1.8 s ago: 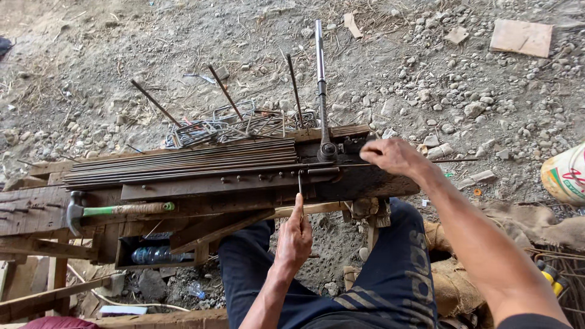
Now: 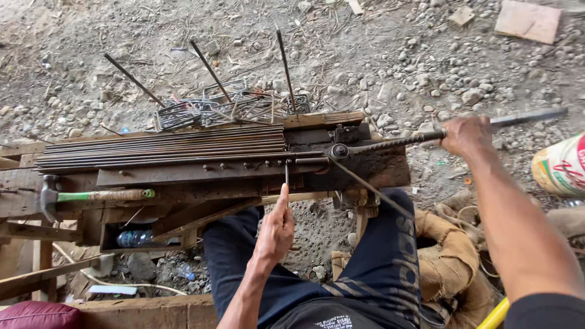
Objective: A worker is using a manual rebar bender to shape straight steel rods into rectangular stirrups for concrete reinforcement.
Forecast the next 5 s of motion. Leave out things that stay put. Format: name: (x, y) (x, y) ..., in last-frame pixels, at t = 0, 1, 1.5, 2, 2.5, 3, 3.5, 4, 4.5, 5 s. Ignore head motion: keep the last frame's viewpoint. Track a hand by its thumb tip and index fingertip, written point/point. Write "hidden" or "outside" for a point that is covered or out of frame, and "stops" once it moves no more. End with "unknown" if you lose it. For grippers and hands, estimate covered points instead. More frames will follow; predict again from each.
long metal rebar bender lever: (445, 134) (461, 194) (460, 201) (457, 219) (459, 196) (454, 184) (459, 171) (459, 160) (318, 73) (318, 73)
thin steel rod (stirrup piece): (322, 158) (323, 157) (326, 158) (326, 160) (325, 162) (324, 170) (324, 172) (322, 171) (320, 176) (314, 164)
left hand: (288, 211)/(283, 183) (291, 212)/(285, 185) (294, 232)/(285, 191) (288, 232)/(286, 192) (297, 237)/(298, 217) (287, 226)/(286, 198) (285, 201)/(292, 195) (285, 195)/(292, 189) (277, 138)/(281, 141) (277, 101)/(273, 118)
right hand: (436, 137)/(451, 145) (439, 203)/(463, 215) (438, 208)/(460, 216) (438, 225)/(461, 233) (439, 206)/(461, 215) (435, 196)/(449, 180) (431, 187)/(438, 166) (428, 178)/(431, 158) (335, 104)/(342, 119) (335, 64)/(339, 79)

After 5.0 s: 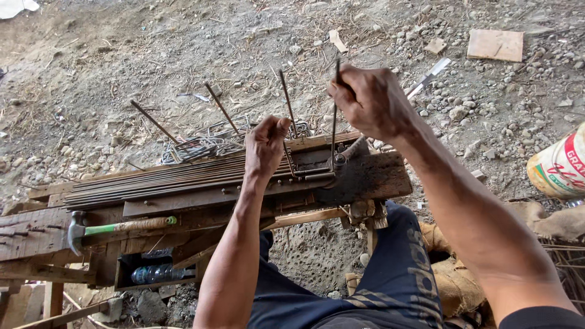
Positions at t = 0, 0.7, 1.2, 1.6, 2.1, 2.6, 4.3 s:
long metal rebar bender lever: (408, 97) (408, 97) (408, 97) (408, 97) (408, 97) (328, 93) (466, 188)
thin steel rod (stirrup piece): (324, 172) (287, 175) (276, 186) (286, 185) (285, 189) (291, 189) (303, 195)
left hand: (287, 121)/(284, 137) (262, 198)/(270, 189) (261, 210)/(254, 194) (267, 210)/(261, 190) (266, 212)/(262, 190) (263, 216)/(260, 193) (337, 210)/(337, 212)
right hand: (334, 86)/(339, 97) (395, 124)/(382, 129) (374, 157)/(366, 157) (368, 158)/(360, 161) (350, 133)/(349, 131) (336, 120)/(321, 122) (447, 188)/(466, 200)

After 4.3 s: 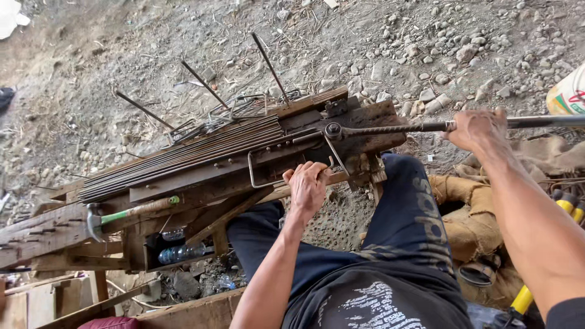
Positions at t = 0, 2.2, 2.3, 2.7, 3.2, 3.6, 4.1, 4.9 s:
long metal rebar bender lever: (452, 125) (455, 128) (457, 132) (459, 144) (452, 133) (448, 113) (433, 102) (443, 108)
thin steel rod (stirrup piece): (292, 160) (292, 161) (292, 161) (293, 161) (294, 157) (297, 159) (257, 123) (310, 171)
left hand: (327, 169)/(329, 172) (342, 173)/(330, 175) (342, 173)/(332, 172) (308, 187)/(298, 165) (280, 191)/(273, 160) (273, 179)/(274, 166) (273, 164)/(281, 146) (345, 209)/(327, 178)
right hand: (443, 132)/(463, 142) (471, 121)/(479, 130) (463, 138)/(462, 133) (446, 154)/(460, 143) (418, 148)/(433, 99) (419, 126)/(410, 109) (415, 111)/(404, 112) (419, 121)/(404, 110)

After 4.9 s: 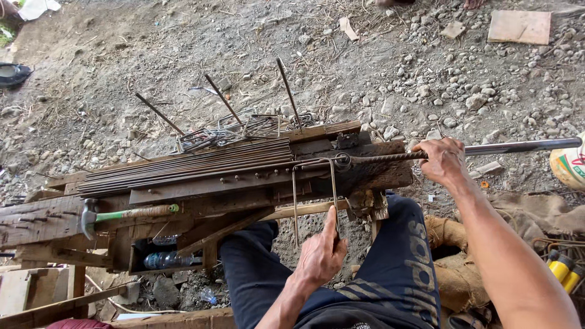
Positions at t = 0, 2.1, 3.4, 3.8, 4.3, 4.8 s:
long metal rebar bender lever: (452, 153) (432, 122) (453, 231) (458, 199) (306, 84) (306, 84)
thin steel rod (stirrup piece): (314, 196) (317, 197) (314, 203) (298, 164) (298, 181) (237, 92)
left hand: (345, 241)/(330, 206) (343, 239)/(336, 203) (342, 235)/(332, 200) (298, 154)/(305, 140) (254, 213)/(254, 200) (247, 180)/(237, 169)
right hand: (427, 161)/(414, 148) (439, 106)/(427, 112) (435, 234)/(456, 244) (446, 208)/(464, 215) (342, 223)/(333, 201) (267, 115)/(261, 114)

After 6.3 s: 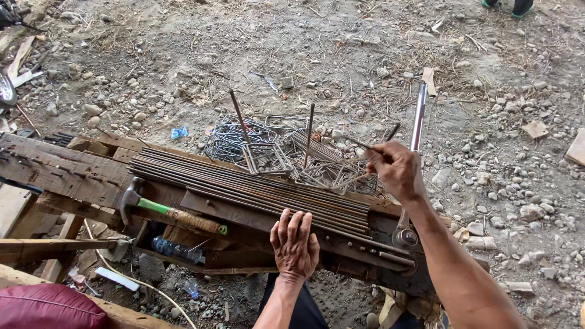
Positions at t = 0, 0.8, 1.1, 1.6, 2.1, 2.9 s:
thin steel rod (stirrup piece): (358, 160) (344, 181) (332, 182) (342, 151) (326, 92) (314, 166)
right hand: (368, 153)/(367, 154) (326, 162)/(332, 137) (334, 195)/(338, 189) (350, 137)/(350, 145) (322, 114)/(324, 116) (337, 186)/(335, 186)

